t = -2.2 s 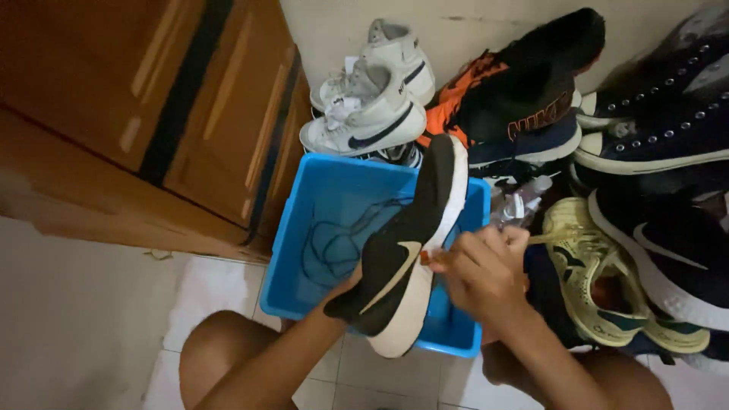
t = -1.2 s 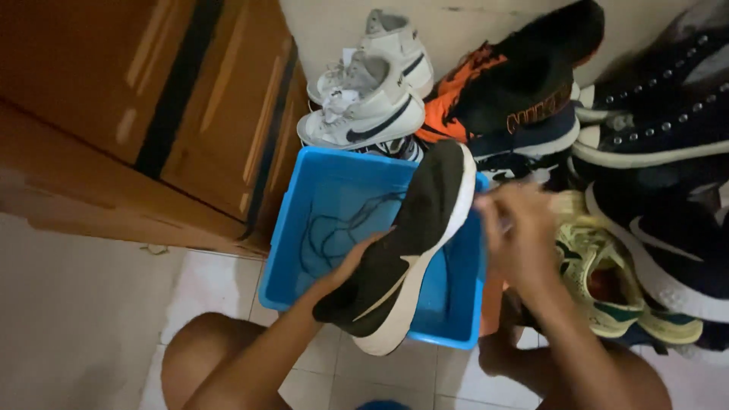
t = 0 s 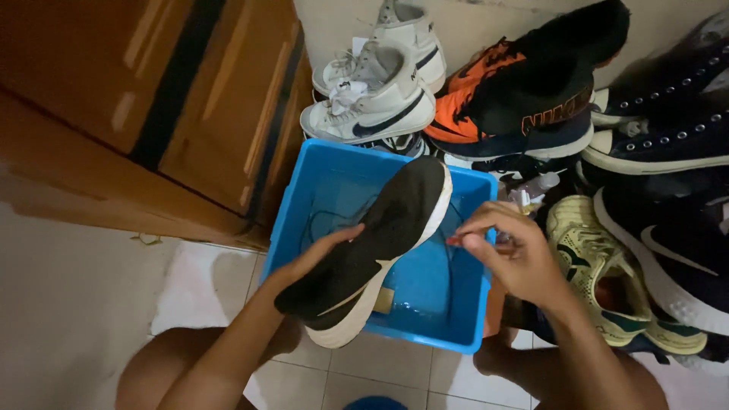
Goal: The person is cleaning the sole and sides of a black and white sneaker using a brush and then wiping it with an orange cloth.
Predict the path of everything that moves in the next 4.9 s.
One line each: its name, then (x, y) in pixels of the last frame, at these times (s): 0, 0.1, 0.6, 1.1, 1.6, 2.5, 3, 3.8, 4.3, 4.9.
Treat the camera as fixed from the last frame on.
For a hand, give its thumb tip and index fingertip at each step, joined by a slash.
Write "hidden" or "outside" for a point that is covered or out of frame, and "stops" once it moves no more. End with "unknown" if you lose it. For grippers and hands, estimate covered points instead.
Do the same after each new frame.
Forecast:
black sneaker with white sole: (370, 253) (374, 256) (376, 265) (408, 275) (408, 319) (395, 327) (379, 328) (378, 335) (369, 330) (369, 331)
yellow-green toothbrush: (497, 222) (494, 225) (519, 207) (471, 265) (445, 263) (436, 268) (430, 271) hidden hidden hidden
left hand: (368, 226)/(364, 232) (369, 228)/(370, 230) (381, 237)/(384, 258) (392, 253)/(404, 251) (385, 208)/(400, 207) (376, 217)/(393, 235) (384, 208)/(388, 238) (395, 216)/(395, 243) (402, 220)/(398, 249) (396, 216)/(392, 247)
right hand: (455, 241)/(451, 243) (451, 245)/(449, 247) (462, 222)/(456, 224) (467, 217)/(449, 223) (423, 244)/(420, 265) (419, 278)/(415, 274) (420, 264)/(412, 226) (421, 255)/(409, 221) (414, 248)/(405, 227) (413, 245)/(404, 224)

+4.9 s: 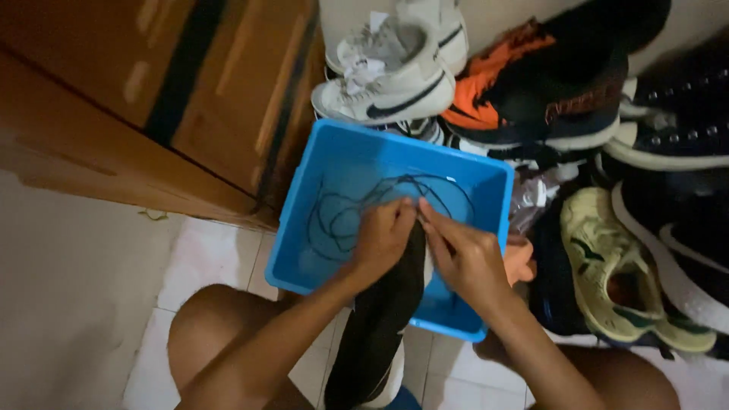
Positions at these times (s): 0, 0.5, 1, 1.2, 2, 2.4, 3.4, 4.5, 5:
black sneaker with white sole: (379, 315) (376, 307) (374, 298) (378, 304) (378, 308) (376, 309) (371, 303) (378, 297) (382, 298)
left hand: (412, 201)/(406, 233) (406, 190)/(400, 222) (399, 181)/(394, 217) (402, 185)/(399, 223) (401, 187)/(399, 221) (404, 191)/(401, 221) (403, 188)/(401, 221) (396, 184)/(398, 212) (394, 182)/(393, 210)
right hand: (429, 232)/(420, 210) (436, 256)/(426, 243) (438, 246)/(431, 222) (433, 242)/(424, 223) (427, 225)/(416, 219) (423, 251)/(417, 226) (430, 240)/(422, 221) (431, 246)/(423, 217) (430, 233)/(424, 207)

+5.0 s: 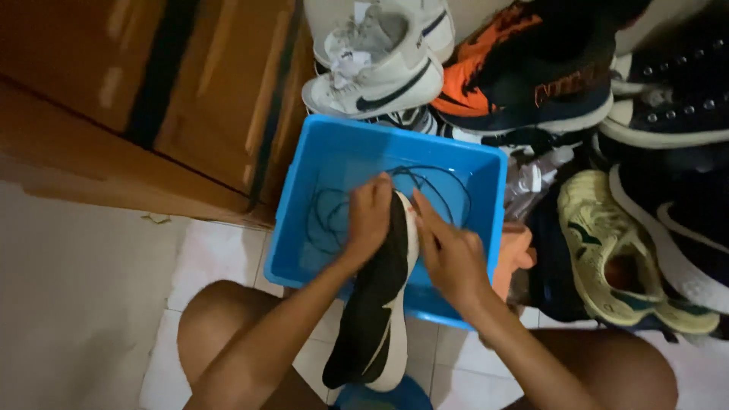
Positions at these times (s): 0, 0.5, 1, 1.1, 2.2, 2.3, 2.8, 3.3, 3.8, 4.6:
yellow-green toothbrush: (435, 245) hidden hidden hidden hidden hidden (425, 248) (428, 258) (430, 268) (423, 261)
left hand: (383, 177)/(384, 206) (387, 176)/(389, 206) (383, 173)/(384, 202) (385, 175)/(386, 204) (374, 170)/(381, 192) (383, 176)/(388, 201) (375, 177)/(381, 204) (388, 184)/(393, 209) (383, 181)/(385, 209) (363, 184)/(355, 210)
right hand: (420, 226)/(413, 201) (416, 228)/(408, 199) (413, 248)/(406, 213) (418, 228)/(407, 195) (417, 263)/(410, 254) (427, 235)/(417, 205) (418, 230)/(407, 196) (425, 234)/(412, 200) (423, 253)/(409, 215) (504, 253)/(507, 236)

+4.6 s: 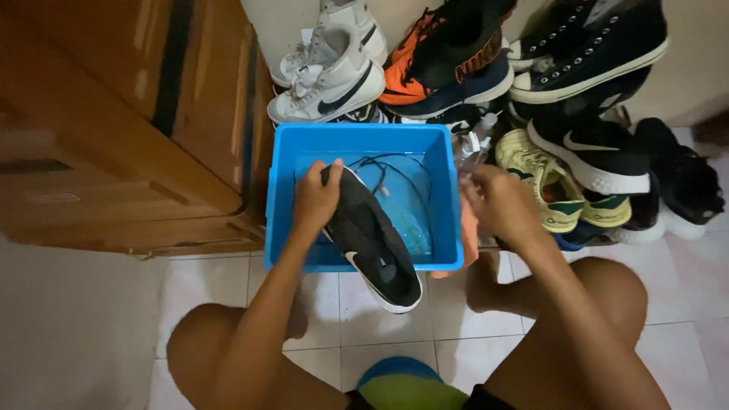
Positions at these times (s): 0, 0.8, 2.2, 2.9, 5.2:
black sneaker with white sole: (370, 237) (367, 252) (349, 257) (350, 262) (355, 252)
orange cloth: (468, 233) (513, 215) (398, 246) (388, 180) (462, 270)
left hand: (337, 156)/(334, 181) (332, 155)/(342, 179) (350, 162)/(354, 178) (343, 158)/(347, 175) (333, 153)/(343, 167)
right hand: (460, 187)/(460, 176) (533, 204)/(534, 213) (414, 248)/(400, 231) (376, 218)/(360, 197) (504, 240)/(493, 215)

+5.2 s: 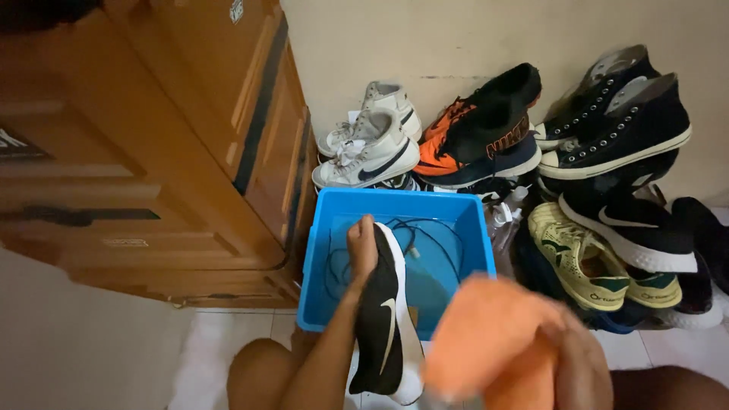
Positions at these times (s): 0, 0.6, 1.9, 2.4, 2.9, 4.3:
orange cloth: (496, 342) (411, 324) (418, 300) (464, 339) (481, 382) outside
right hand: (541, 310)/(528, 284) (375, 318)/(374, 323) (411, 304)/(406, 281) (403, 322)/(399, 322) (420, 409)/(407, 369) outside

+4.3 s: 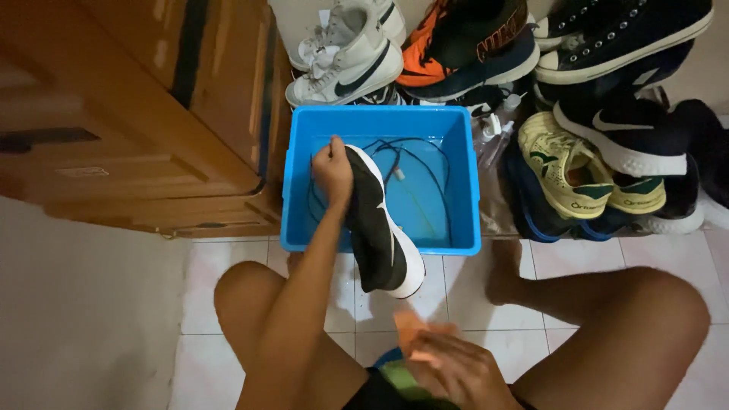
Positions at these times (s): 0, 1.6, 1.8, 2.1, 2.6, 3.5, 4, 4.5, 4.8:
black sneaker with white sole: (377, 223) (391, 223) (388, 224) (387, 248) (378, 209) (404, 225) (389, 223) (382, 218) (378, 217)
orange cloth: (419, 336) (465, 296) (498, 249) (374, 190) (380, 219) (372, 192) (438, 278) (440, 232) (417, 248)
left hand: (336, 139)/(347, 157) (349, 132)/(360, 155) (353, 131)/(365, 155) (359, 138)/(374, 152) (360, 138)/(358, 154) (366, 156)/(363, 151) (353, 141)/(362, 161) (350, 142)/(358, 157) (346, 150)/(347, 164)
right hand: (424, 371)/(414, 342) (489, 296)/(496, 303) (514, 225)/(509, 222) (342, 177)/(344, 139) (370, 263)/(343, 232) (352, 231)/(341, 192) (430, 320)/(411, 286) (407, 254)/(403, 223) (389, 287)/(372, 249)

